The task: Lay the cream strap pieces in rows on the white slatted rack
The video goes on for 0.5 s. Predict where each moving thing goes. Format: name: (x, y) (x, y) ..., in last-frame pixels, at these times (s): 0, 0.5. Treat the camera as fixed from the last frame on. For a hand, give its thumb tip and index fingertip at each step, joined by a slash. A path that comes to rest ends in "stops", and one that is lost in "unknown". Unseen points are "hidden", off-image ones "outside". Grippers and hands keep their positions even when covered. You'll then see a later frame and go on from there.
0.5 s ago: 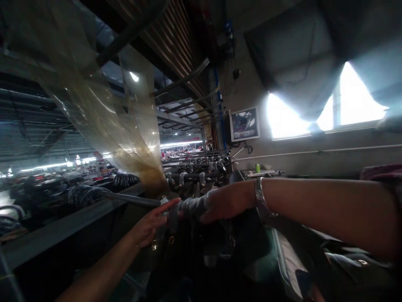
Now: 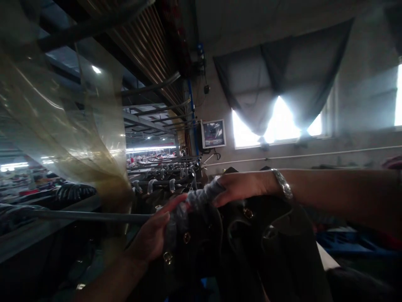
bunch of dark olive bag pieces with white-wrapped handles: (210, 247) outside
left hand: (168, 214)/(185, 196) (211, 273)/(218, 251)
right hand: (217, 203)/(215, 191) (228, 256)/(228, 251)

